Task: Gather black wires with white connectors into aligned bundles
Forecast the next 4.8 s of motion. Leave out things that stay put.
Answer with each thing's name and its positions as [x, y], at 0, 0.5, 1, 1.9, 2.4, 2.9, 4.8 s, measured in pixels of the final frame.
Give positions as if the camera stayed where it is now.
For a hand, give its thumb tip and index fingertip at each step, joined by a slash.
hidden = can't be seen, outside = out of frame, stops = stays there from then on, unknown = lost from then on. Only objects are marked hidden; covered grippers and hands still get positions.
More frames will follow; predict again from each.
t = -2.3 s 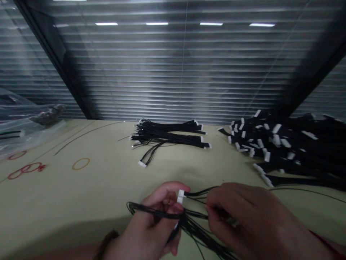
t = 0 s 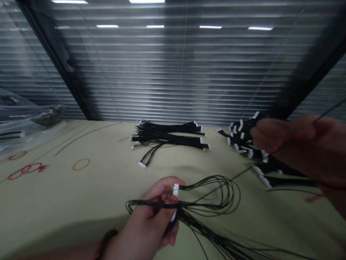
looped black wire bundle with white connectors: [182, 205] [182, 211] [186, 219] [186, 218] [184, 210] [184, 210] [180, 207]
left hand: [181, 198]/[181, 188] [184, 197]/[184, 192] [189, 203]/[189, 200] [189, 205]/[190, 200] [185, 202]/[185, 192] [184, 201]/[184, 193] [177, 194]/[178, 190]
right hand: [317, 123]/[293, 149] [216, 206]/[213, 219] [212, 209]/[205, 222] [208, 226]/[200, 238] unknown

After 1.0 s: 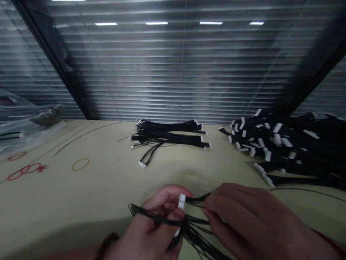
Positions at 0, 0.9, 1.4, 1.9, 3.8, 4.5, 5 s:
looped black wire bundle with white connectors: [186, 220] [187, 219] [185, 211] [184, 211] [180, 208] [180, 205] [182, 205]
left hand: [190, 204]/[189, 201] [190, 206]/[191, 201] [186, 202]/[185, 192] [185, 202]/[184, 193] [177, 194]/[178, 190] [181, 199]/[179, 186] [181, 200]/[181, 186]
right hand: [214, 210]/[206, 223] [209, 227]/[201, 239] unknown

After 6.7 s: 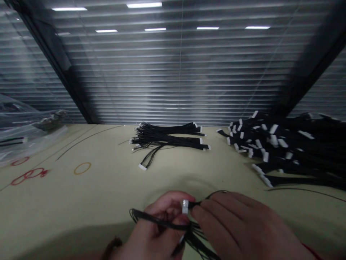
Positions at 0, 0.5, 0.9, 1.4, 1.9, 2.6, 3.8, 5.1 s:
looped black wire bundle with white connectors: [190, 226] [181, 208] [183, 213] [183, 211] [183, 210] [183, 217] [176, 197] [184, 213]
left hand: [194, 213]/[194, 208] [183, 201]/[181, 191] [186, 205]/[184, 194] [182, 204]/[182, 194] [185, 205]/[184, 192] [187, 208]/[185, 200] [176, 192]/[173, 181] [184, 204]/[185, 197]
right hand: [213, 219]/[201, 228] [232, 233]/[228, 249] [205, 225]/[200, 234] [249, 191]/[252, 230] [250, 149]/[238, 165] [215, 212]/[216, 227] [248, 229]/[253, 251] [205, 218]/[204, 234]

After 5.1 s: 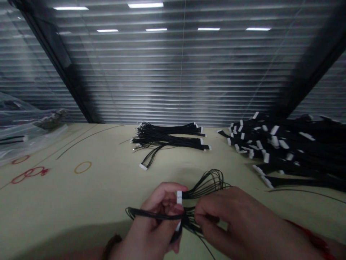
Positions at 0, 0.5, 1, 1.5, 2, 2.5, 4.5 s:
looped black wire bundle with white connectors: [185, 213] [182, 205] [182, 206] [183, 213] [183, 215] [187, 223] [182, 207]
left hand: [185, 203]/[186, 197] [182, 200]/[182, 190] [183, 201]/[181, 192] [186, 205]/[184, 197] [187, 204]/[185, 199] [190, 207]/[192, 209] [181, 199]/[181, 192]
right hand: [206, 218]/[205, 234] [277, 157]/[262, 193] [236, 200]/[237, 208] [213, 208]/[207, 223] [212, 209]/[211, 226] [209, 214]/[206, 232] unknown

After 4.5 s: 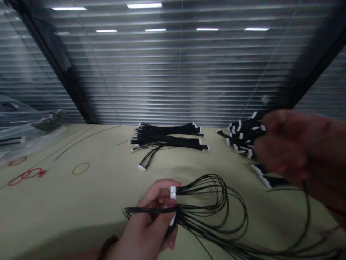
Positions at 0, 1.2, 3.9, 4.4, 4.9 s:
looped black wire bundle with white connectors: [180, 209] [182, 217] [179, 206] [179, 215] [179, 217]
left hand: [179, 200]/[179, 193] [185, 206]/[185, 200] [181, 198]/[180, 188] [182, 205]/[184, 194] [183, 207]/[184, 198]

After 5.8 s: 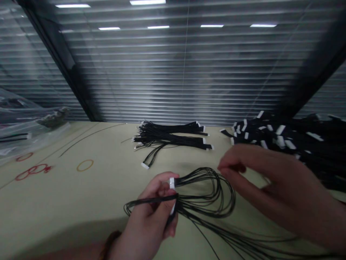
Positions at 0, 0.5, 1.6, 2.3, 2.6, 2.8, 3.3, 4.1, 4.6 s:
looped black wire bundle with white connectors: [180, 199] [183, 207] [183, 209] [186, 217] [187, 218] [190, 224] [188, 218] [183, 208] [181, 201]
left hand: [178, 188]/[176, 179] [181, 197]/[182, 190] [184, 200]/[184, 189] [186, 201]/[189, 198] [187, 204]/[191, 202] [192, 210]/[195, 208] [191, 206]/[192, 198] [178, 195]/[181, 189] [180, 193]/[179, 185]
right hand: [223, 174]/[221, 179] [201, 220]/[200, 236] [218, 188]/[231, 209] [214, 212]/[215, 226] [216, 216]/[214, 230] [205, 216]/[198, 221] [206, 162]/[208, 156] [199, 215]/[205, 235] [253, 183]/[259, 222]

